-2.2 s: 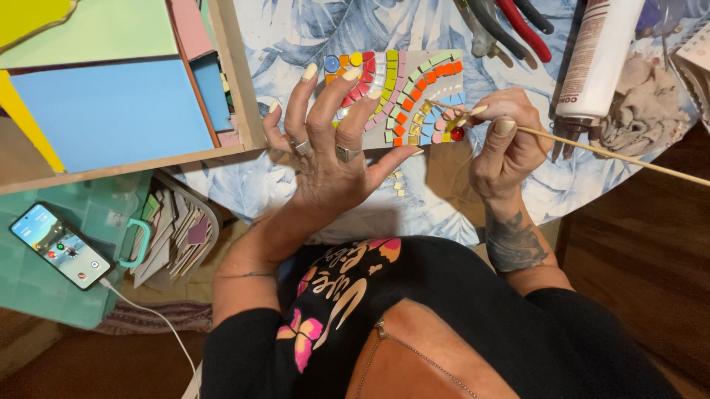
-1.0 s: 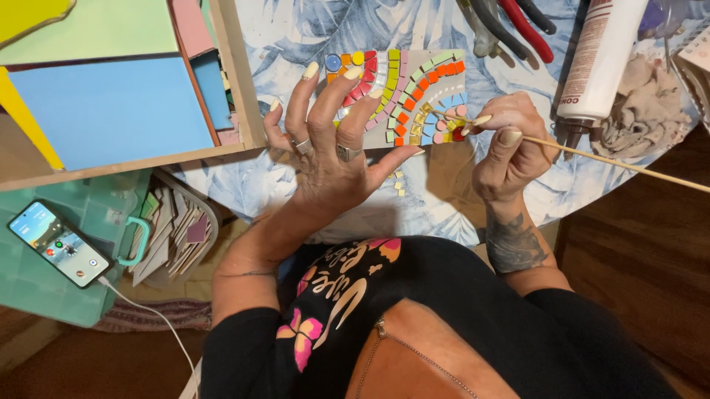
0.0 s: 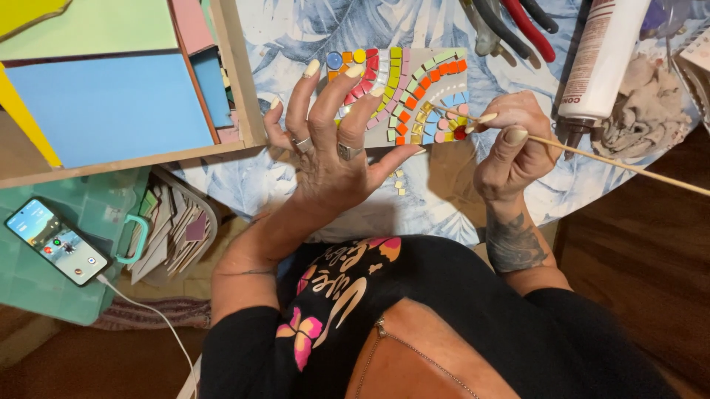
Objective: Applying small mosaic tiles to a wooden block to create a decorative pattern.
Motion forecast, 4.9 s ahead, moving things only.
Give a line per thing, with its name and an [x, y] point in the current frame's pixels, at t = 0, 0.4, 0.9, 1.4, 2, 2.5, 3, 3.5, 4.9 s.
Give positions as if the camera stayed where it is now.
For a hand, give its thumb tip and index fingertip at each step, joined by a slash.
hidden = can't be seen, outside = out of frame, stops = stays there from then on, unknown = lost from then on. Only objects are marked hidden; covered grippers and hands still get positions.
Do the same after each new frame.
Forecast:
long wooden skewer: [575, 150] [574, 155] [574, 148] [548, 154] [539, 154] [571, 144] [525, 136] [493, 141] [493, 141]
small gold mosaic tile: hidden hidden hidden hidden hidden hidden [404, 197] [404, 197] [486, 144]
left hand: [420, 133]/[368, 102] [419, 133]/[370, 102] [431, 163]/[373, 106] [398, 190]/[381, 164] [387, 187]/[373, 155] [383, 191]/[368, 154] [370, 161]/[341, 131] [343, 135]/[324, 112] [330, 115]/[319, 101]
right hand: [518, 130]/[486, 119] [513, 134]/[482, 125] [527, 132]/[493, 122] [504, 145]/[471, 139] [500, 147]/[466, 141] [551, 143]/[510, 133] [495, 164]/[505, 196] [414, 207]/[417, 193] [498, 137]/[499, 136]

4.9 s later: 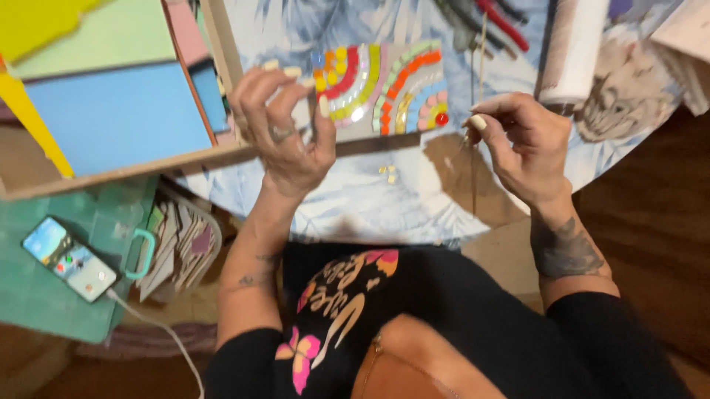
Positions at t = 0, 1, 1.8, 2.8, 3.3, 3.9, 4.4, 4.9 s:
small gold mosaic tile: [466, 122] [428, 84] [422, 86] [412, 85] stops
left hand: [317, 104]/[305, 90] [315, 93]/[296, 79] [308, 89]/[293, 79] [308, 94]/[291, 78] [307, 92]/[291, 78] [309, 93]/[293, 79] [309, 93]/[293, 79] [316, 102]/[302, 85]
right hand: [475, 114]/[477, 113] [439, 85]/[439, 67] [427, 85]/[429, 72] [423, 85]/[419, 67] [429, 83]/[420, 76] [430, 85]/[419, 74] [420, 83]/[416, 75] [457, 151]/[450, 138]

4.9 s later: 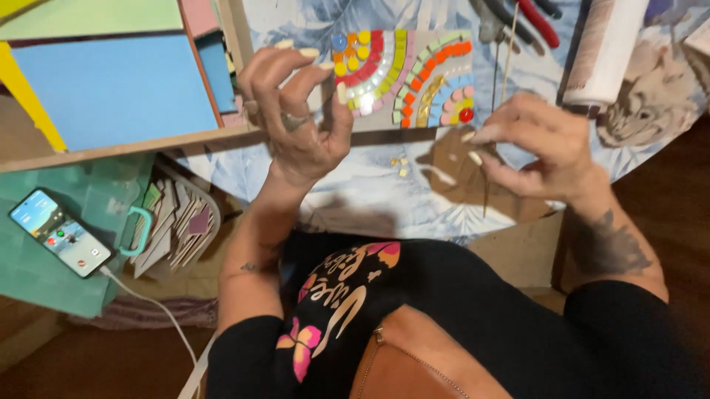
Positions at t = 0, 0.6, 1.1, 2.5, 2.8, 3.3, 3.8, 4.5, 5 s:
long wooden skewer: [505, 89] [505, 89] [505, 89] [505, 89] [505, 89] [505, 89] [505, 89] [664, 70] [619, 79]
small gold mosaic tile: [395, 162] [396, 166] [425, 172] [454, 68] [451, 64] [449, 66] stops
left hand: [338, 94]/[324, 74] [342, 108]/[328, 83] [345, 107]/[328, 84] [335, 89]/[320, 73] [336, 89]/[319, 71] [334, 88]/[318, 69] [330, 88]/[320, 69] [422, 84]/[432, 52] [439, 119]/[433, 55]
right hand: [480, 154]/[475, 141] [394, 171]/[405, 158] [427, 180]/[438, 171] [456, 78]/[463, 60] [459, 72]/[461, 48] [460, 73]/[460, 50] [508, 101]/[520, 109] [675, 84]/[663, 81] [571, 95]/[534, 91]

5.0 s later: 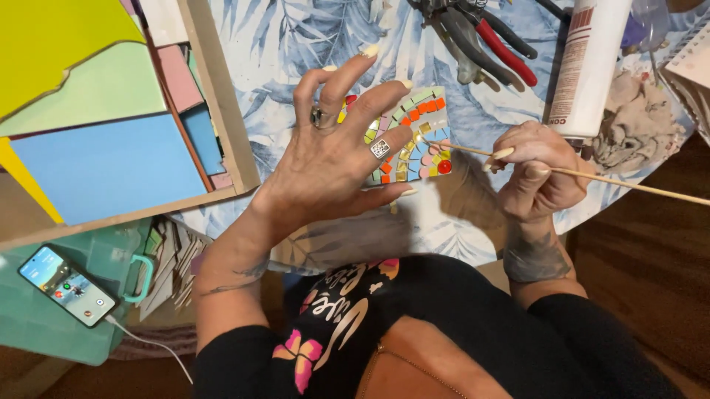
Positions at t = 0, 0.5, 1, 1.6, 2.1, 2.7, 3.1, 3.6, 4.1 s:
long wooden skewer: [571, 173] [561, 177] [552, 178] [540, 179] [544, 175] [559, 169] [555, 165] [552, 165] [542, 179]
left hand: [416, 183]/[404, 131] [414, 206]/[404, 130] [413, 204]/[403, 132] [410, 202]/[401, 127] [409, 201]/[404, 128] [415, 204]/[402, 125] [412, 202]/[400, 123] stops
right hand: [537, 166]/[505, 155] [526, 166]/[499, 154] [525, 167]/[497, 154] [523, 168]/[496, 155] [535, 167]/[501, 153] [540, 157]/[510, 144] [538, 152]/[503, 140] [536, 152]/[507, 142] [525, 169]/[495, 158]

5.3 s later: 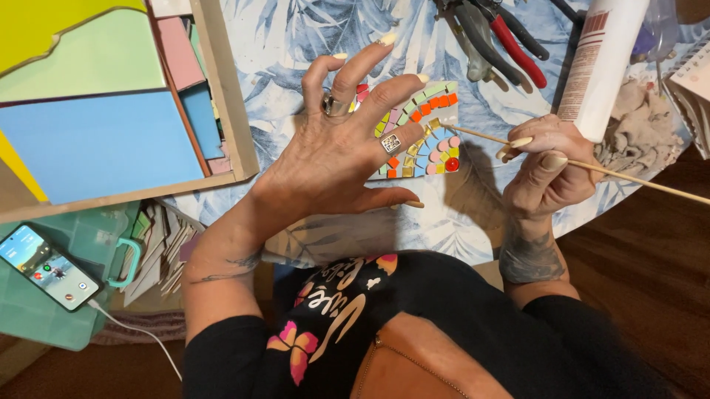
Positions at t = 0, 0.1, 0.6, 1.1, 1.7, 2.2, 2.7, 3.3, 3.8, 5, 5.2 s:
left hand: [421, 201]/[416, 125] [421, 201]/[417, 125] [421, 200]/[411, 125] [422, 201]/[413, 125] [421, 200]/[414, 124] [432, 206]/[420, 123] [452, 211]/[441, 115] [418, 193]/[427, 104] [336, 87]/[325, 26] [343, 91]/[337, 37] [344, 94]/[334, 36]

